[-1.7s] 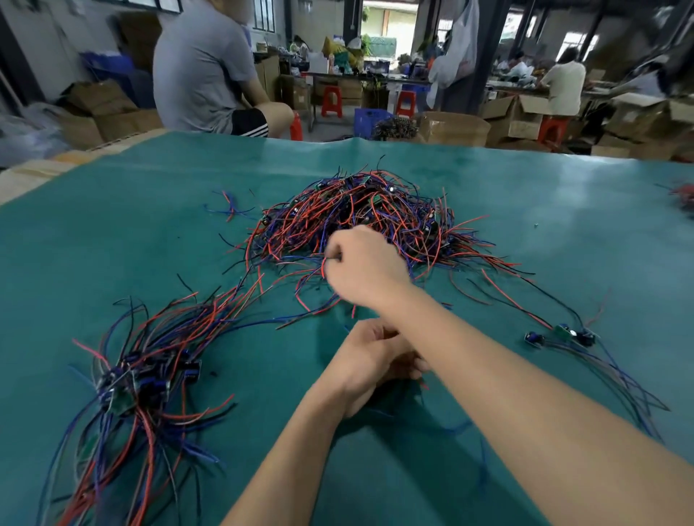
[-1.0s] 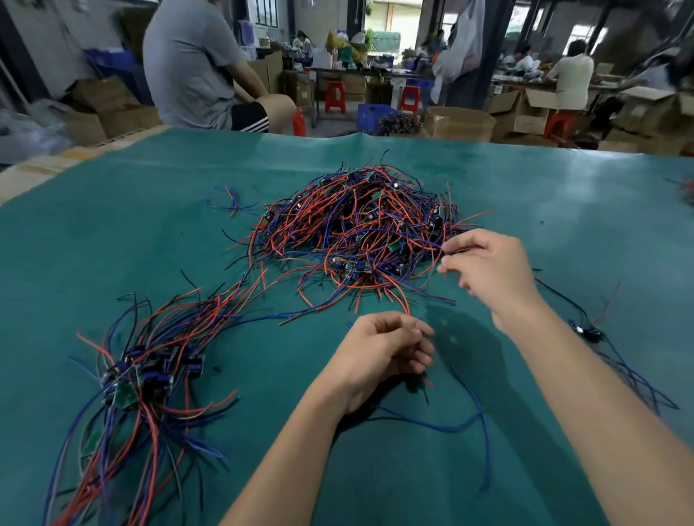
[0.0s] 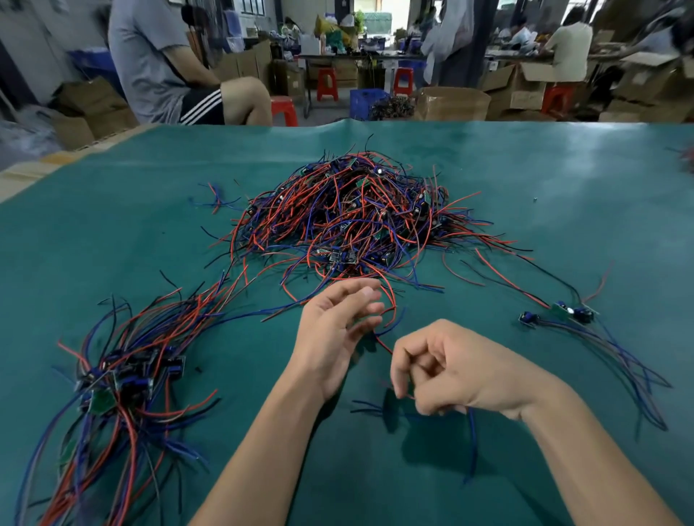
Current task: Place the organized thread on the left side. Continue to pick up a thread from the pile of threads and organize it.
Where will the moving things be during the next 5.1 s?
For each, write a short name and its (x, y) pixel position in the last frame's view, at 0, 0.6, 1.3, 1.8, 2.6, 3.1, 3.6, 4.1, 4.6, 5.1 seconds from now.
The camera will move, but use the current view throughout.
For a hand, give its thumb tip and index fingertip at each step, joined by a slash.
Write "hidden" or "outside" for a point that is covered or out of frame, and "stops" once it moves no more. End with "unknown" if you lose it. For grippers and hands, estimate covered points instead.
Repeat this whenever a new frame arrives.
short brown wire: (418, 399) (441, 396) (437, 376) stops
small circuit board with wires: hidden hidden (413, 278) (386, 278) (470, 261) (412, 297) (412, 303) (396, 290) (444, 276) (612, 256)
left hand: (374, 295)/(380, 286) (376, 302)/(387, 295) (379, 300)/(388, 294) (375, 298)/(383, 292) (383, 296)/(393, 289) (415, 319)/(415, 320) (410, 321)/(414, 328) (399, 316)/(397, 313) (417, 331)/(410, 324) (401, 316)/(404, 318)
right hand: (422, 408)/(402, 402) (462, 357)/(460, 345) (415, 286)/(408, 285) (364, 343)/(379, 380) (483, 252)/(457, 250) (418, 286)/(411, 290) (455, 270)/(452, 281) (434, 278)/(429, 288) (426, 280)/(427, 286) (605, 228)/(601, 244)

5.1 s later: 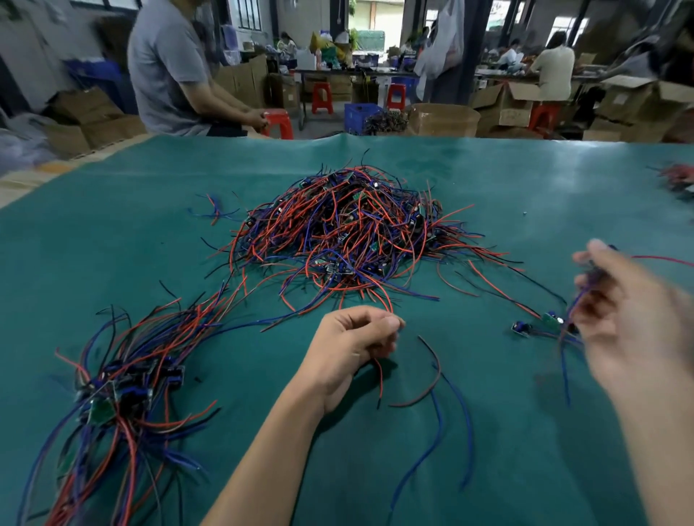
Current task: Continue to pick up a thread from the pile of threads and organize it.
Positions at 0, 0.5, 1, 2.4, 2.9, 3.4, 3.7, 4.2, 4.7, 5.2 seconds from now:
small circuit board with wires: (596, 271) (562, 304) (536, 329) stops
small circuit board with wires: hidden hidden (347, 266) (391, 311) (405, 318) (391, 304) (404, 316) (453, 161) (161, 332) (161, 332)
small circuit board with wires: hidden hidden hidden hidden hidden hidden hidden hidden (319, 275) (371, 243)
left hand: (399, 327)/(402, 329) (390, 324)/(400, 321) (372, 318)/(370, 302) (400, 321)/(399, 318) (406, 330)/(406, 344) (393, 319)/(393, 325) (407, 335)/(407, 343) (410, 344)/(418, 349) (396, 342)/(404, 340) (395, 335)/(405, 332)
right hand: (590, 245)/(586, 259) (480, 291)/(492, 305) (344, 270)/(344, 268) (410, 307)/(409, 308) (413, 305)/(413, 309) (567, 283)/(564, 285) (393, 319)/(394, 323) (432, 156)/(442, 189) (326, 280)/(320, 272) (380, 244)/(381, 244)

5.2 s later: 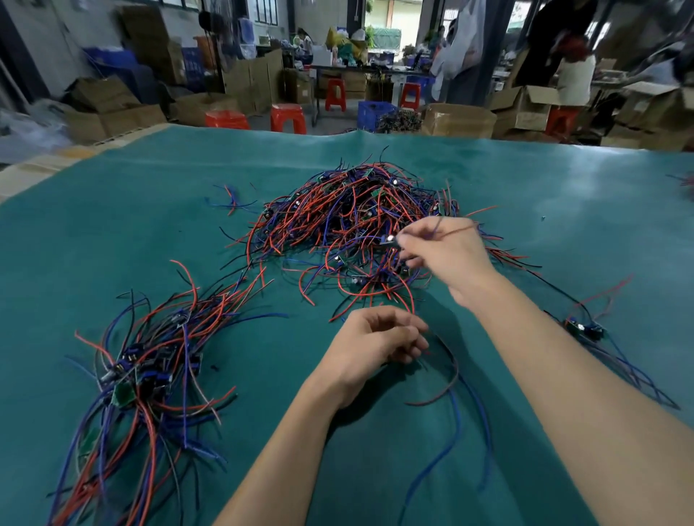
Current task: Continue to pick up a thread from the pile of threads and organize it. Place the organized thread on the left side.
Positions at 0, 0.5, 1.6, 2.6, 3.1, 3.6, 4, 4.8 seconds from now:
small circuit board with wires: (391, 241) (398, 300) (411, 325) (418, 320) (490, 274) (237, 201) (183, 318) (183, 318)
small circuit board with wires: hidden hidden hidden hidden hidden hidden (374, 287) (485, 268)
left hand: (413, 334)/(424, 331) (392, 297)/(401, 314) (417, 316)/(430, 320) (421, 342)/(433, 335) (443, 348)/(445, 366) (441, 374)/(460, 365) (431, 359)/(444, 355) (432, 352)/(440, 341)
right hand: (400, 242)/(401, 242) (402, 358)/(405, 347) (421, 316)/(421, 307) (461, 292)/(457, 306) (479, 279)/(480, 279) (226, 208)/(274, 246) (386, 289)/(380, 275) (491, 270)/(517, 233)

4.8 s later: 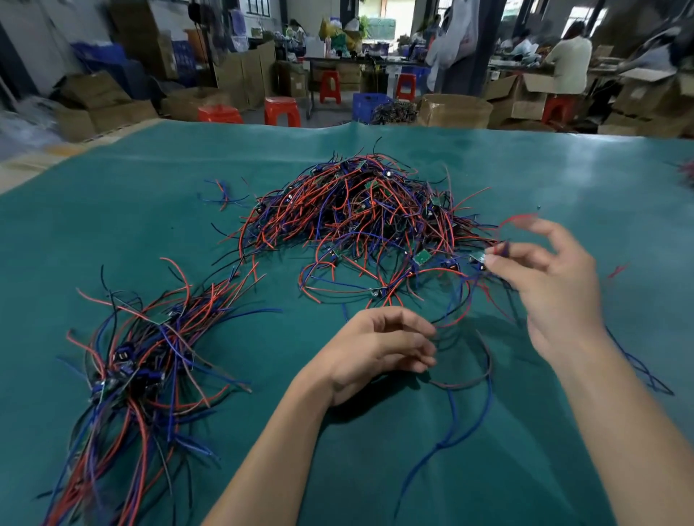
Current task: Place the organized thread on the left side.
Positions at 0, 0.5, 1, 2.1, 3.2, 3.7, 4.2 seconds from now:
small circuit board with wires: (479, 259) (424, 295) (385, 284) (423, 304) (431, 316) (442, 324) (424, 290)
left hand: (426, 344)/(434, 333) (421, 317)/(431, 302) (391, 294)/(395, 279) (419, 311)/(424, 320) (420, 316)/(432, 338) (428, 326)/(436, 345) (416, 316)/(428, 326)
right hand: (485, 260)/(511, 223) (436, 297)/(445, 288) (401, 334)/(390, 293) (438, 304)/(443, 298) (436, 298)/(455, 256) (549, 270)/(582, 250) (417, 294)/(417, 292)

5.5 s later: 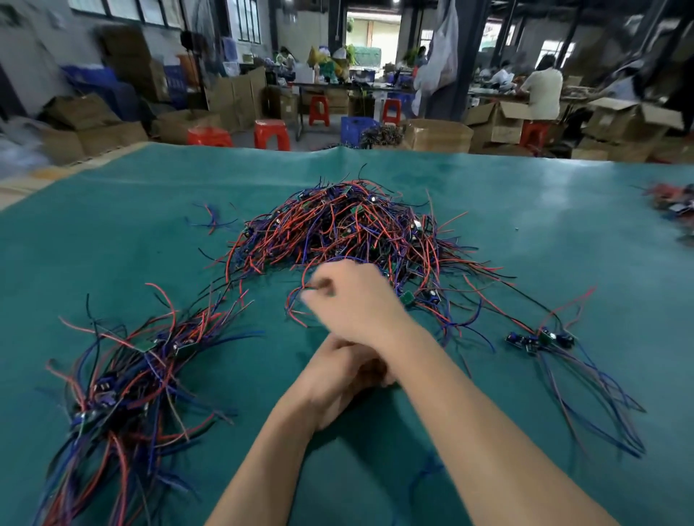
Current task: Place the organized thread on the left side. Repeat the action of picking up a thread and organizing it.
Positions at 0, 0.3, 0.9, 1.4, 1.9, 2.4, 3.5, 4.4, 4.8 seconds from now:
small circuit board with wires: (407, 298) (427, 308) (420, 297) (375, 318) (382, 318) (382, 326) (391, 319) stops
left hand: (391, 357)/(398, 357) (394, 350)/(408, 350) (397, 351)/(404, 342) (384, 329)/(374, 332) (377, 317)/(387, 317) (391, 347)/(387, 318) (385, 329)/(393, 338) (388, 332)/(387, 339) (392, 337)/(399, 342)
right hand: (305, 296)/(316, 300) (425, 327)/(430, 305) (422, 308)/(423, 309) (385, 337)/(380, 333) (388, 331)/(404, 353) (389, 321)/(388, 319) (399, 327)/(393, 312) (513, 285)/(517, 286) (389, 319)/(384, 321)

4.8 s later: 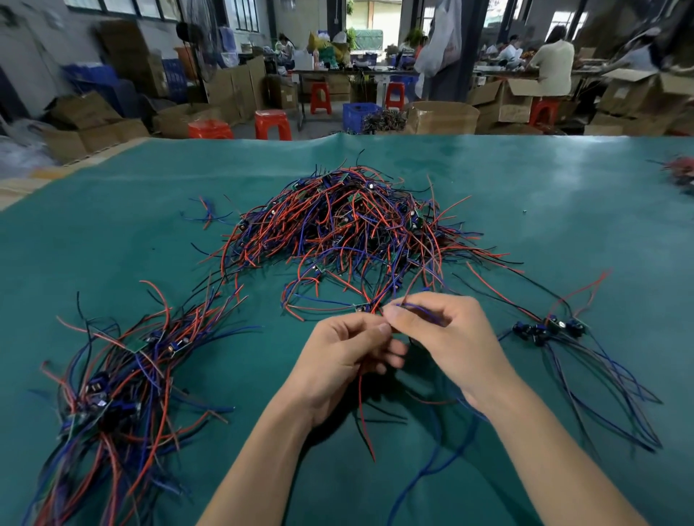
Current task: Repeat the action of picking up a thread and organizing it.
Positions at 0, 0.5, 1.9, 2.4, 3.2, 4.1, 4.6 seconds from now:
small circuit board with wires: (386, 312) (478, 269) (157, 362) stops
small circuit board with wires: hidden hidden (405, 267) (383, 308) (388, 321) (386, 306) (457, 246)
left hand: (391, 329)/(399, 334) (409, 346)/(417, 362) (397, 344)/(407, 345) (376, 310)/(389, 317) (396, 341)/(393, 339) (387, 332)/(392, 329) (406, 345)/(408, 350)
right hand: (387, 311)/(382, 313) (482, 264)/(479, 262) (397, 275)/(397, 262) (393, 321)/(374, 291) (391, 310)/(389, 311) (370, 312)/(387, 329) (448, 235)/(449, 257)

